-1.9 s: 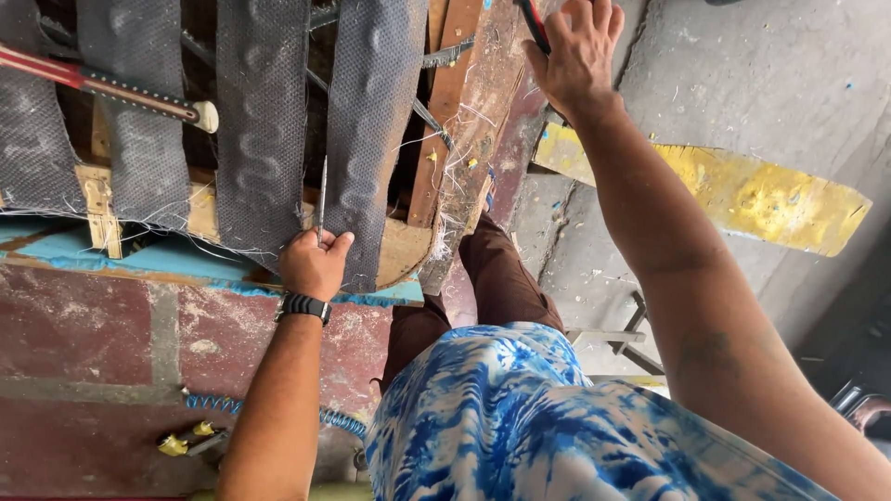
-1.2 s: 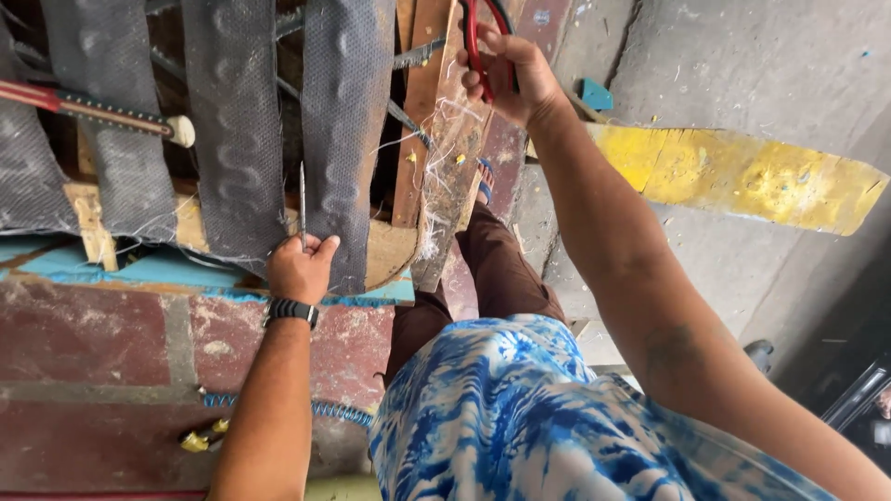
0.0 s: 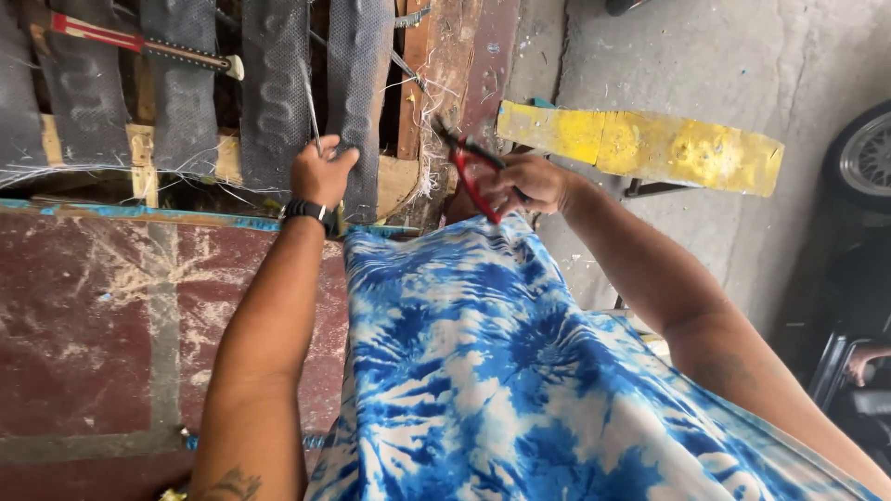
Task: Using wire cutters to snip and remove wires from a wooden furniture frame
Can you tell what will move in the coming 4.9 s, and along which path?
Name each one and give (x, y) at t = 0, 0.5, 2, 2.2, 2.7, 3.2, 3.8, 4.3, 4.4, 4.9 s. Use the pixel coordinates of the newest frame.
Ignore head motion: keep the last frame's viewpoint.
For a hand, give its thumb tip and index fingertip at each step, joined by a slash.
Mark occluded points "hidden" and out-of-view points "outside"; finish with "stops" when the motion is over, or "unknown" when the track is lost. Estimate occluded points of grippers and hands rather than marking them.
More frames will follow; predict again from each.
red and black wire cutters: (466, 157) outside hidden hidden outside (461, 20) outside outside outside outside
screwdriver with black and yellow handle: (317, 142) (347, 188) (351, 196) (352, 196) (355, 199) (349, 191) (348, 193) (356, 193) (357, 190) (352, 200)
left hand: (357, 155)/(340, 145) (354, 202)/(339, 194) (351, 208)/(345, 191) (351, 210)/(345, 190) (350, 216)/(348, 191) (346, 210)/(341, 199) (356, 206)/(342, 193) (355, 208)/(349, 186) (353, 208)/(350, 186) (354, 213)/(346, 195)
right hand: (490, 187)/(464, 167) (478, 19)/outside (460, 12)/outside (450, 17)/outside (462, 10)/outside (462, 53)/(455, 40) (461, 16)/outside (438, 35)/(445, 25) (447, 31)/(447, 26) (486, 23)/outside

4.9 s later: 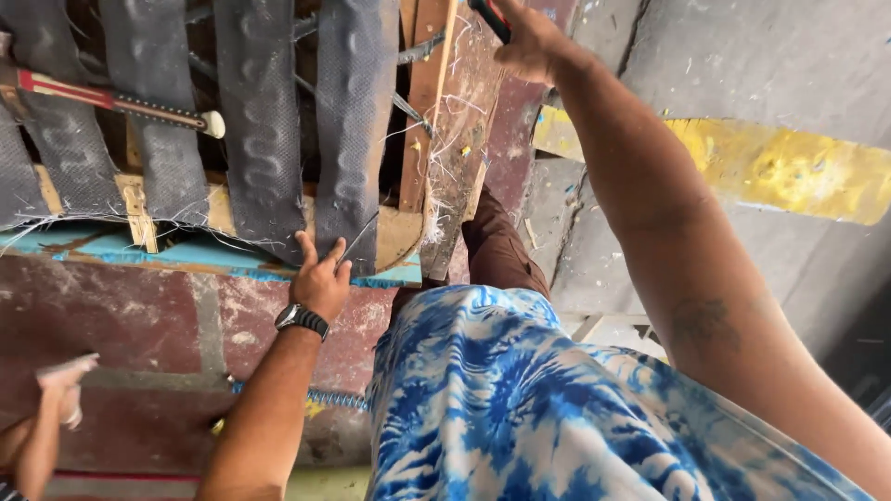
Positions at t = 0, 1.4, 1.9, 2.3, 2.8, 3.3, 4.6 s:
red and black wire cutters: (489, 15) hidden hidden hidden (508, 93) (388, 415) (367, 346)
screwdriver with black and yellow handle: (347, 252) (339, 318) (341, 331) (374, 361) (396, 432) (373, 427) (373, 363)
left hand: (348, 268)/(342, 244) (346, 324)/(349, 308) (348, 330)/(348, 310) (383, 340)/(375, 325) (404, 386)/(402, 377) (421, 426)/(402, 409) (385, 330)/(374, 324)
right hand: (506, 62)/outside (490, 40)/outside unknown

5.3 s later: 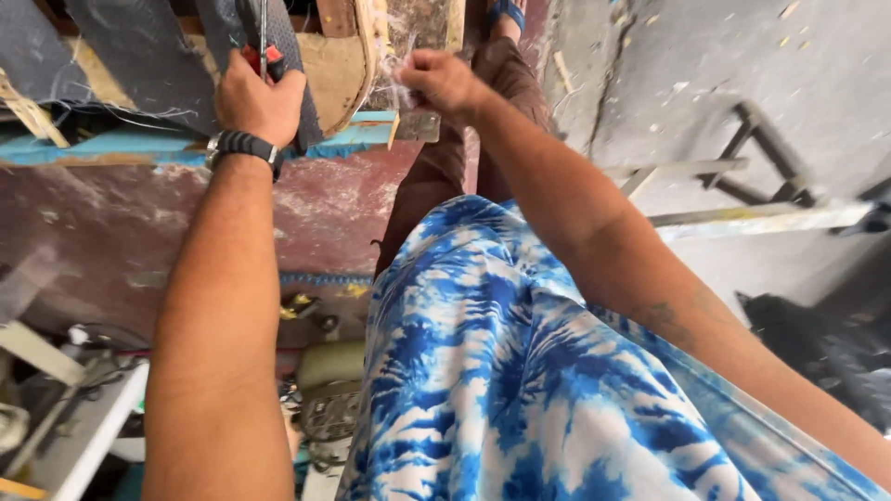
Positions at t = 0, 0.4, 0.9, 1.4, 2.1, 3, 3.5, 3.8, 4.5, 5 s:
red and black wire cutters: (265, 56) (312, 79) (304, 88) (304, 134) (363, 145) (363, 141) (421, 110) (395, 95) (388, 85) (444, 65)
screwdriver with black and yellow handle: (263, 56) (300, 93) (263, 84) (219, 77) (251, 32) (255, 30) hidden hidden hidden hidden
left hand: (284, 77)/(266, 72) (344, 84)/(329, 87) (334, 69)/(335, 103) (257, 106)/(230, 87) (267, 84)/(230, 11) (264, 107)/(234, 4) (341, 95)/outside (338, 91)/outside (323, 86)/outside (332, 91)/outside
right hand: (395, 76)/(403, 81) (459, 97)/(460, 60) (338, 180)/(344, 80) (291, 195)/(293, 159) (334, 156)/(348, 169) (360, 149)/(355, 150) (409, 129)/(410, 136) (387, 128)/(397, 136) (387, 116)/(377, 126) (432, 84)/(434, 105)

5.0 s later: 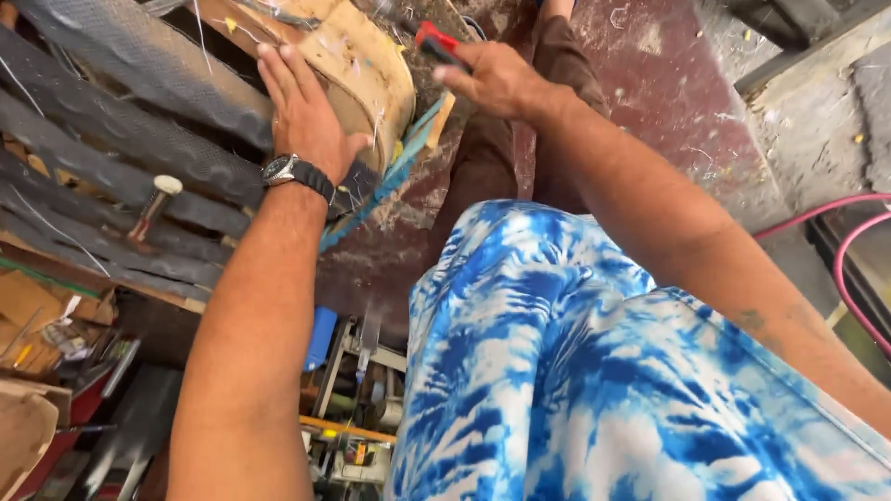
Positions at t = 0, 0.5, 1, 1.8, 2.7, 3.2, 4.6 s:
red and black wire cutters: (437, 46) (388, 77) (376, 71) (458, 112) (429, 49) (425, 86) (434, 47)
right hand: (435, 76)/(458, 88) (397, 113)/(419, 115) (394, 84)/(408, 103) (423, 85)/(439, 99) (419, 56)/(440, 84) (415, 85)/(437, 93) (422, 67)/(440, 93)

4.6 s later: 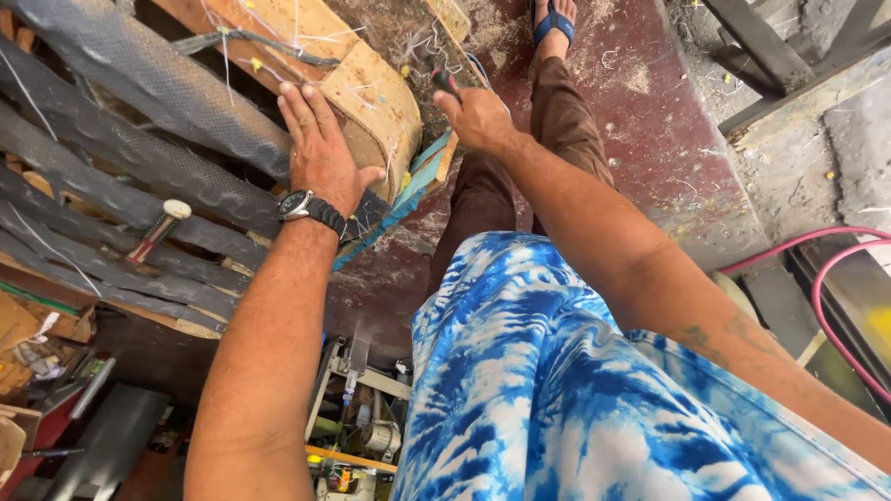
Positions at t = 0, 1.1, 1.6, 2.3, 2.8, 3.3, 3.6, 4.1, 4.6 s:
red and black wire cutters: (445, 82) (346, 76) (372, 66) (383, 83) (360, 51) (352, 42) (354, 45) (360, 66) (399, 32)
left hand: (389, 175)/(306, 92) (394, 170)/(294, 92) (394, 172)/(294, 93) (395, 176)/(294, 96) (392, 177)/(291, 98) stops
right hand: (433, 100)/(450, 125) (351, 100)/(380, 117) (380, 93)/(408, 109) (385, 72)/(405, 112) (379, 94)/(405, 76) (383, 78)/(395, 47) (383, 80)/(395, 50) (395, 87)/(392, 78) (427, 71)/(422, 36)

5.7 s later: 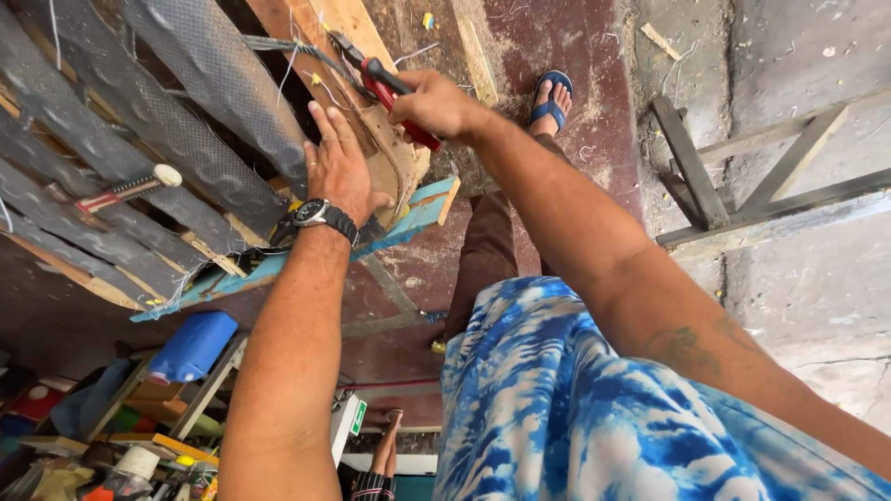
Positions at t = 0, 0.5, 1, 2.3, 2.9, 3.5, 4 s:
red and black wire cutters: (379, 81) (468, 47) (419, 116) (399, 106) (375, 93) (422, 123) (430, 69)
left hand: (397, 206)/(333, 112) (399, 205)/(335, 111) (396, 210)/(334, 114) (328, 67)/(291, 11) (329, 60)/(295, 9) (320, 58)/(294, 6) (322, 51)/(294, 7)
right hand: (395, 122)/(383, 113) (456, 62)/(463, 43) (440, 148)/(435, 134) (422, 136)/(416, 104) (428, 143)/(402, 103) (395, 157)/(419, 136) (417, 90)/(425, 95)

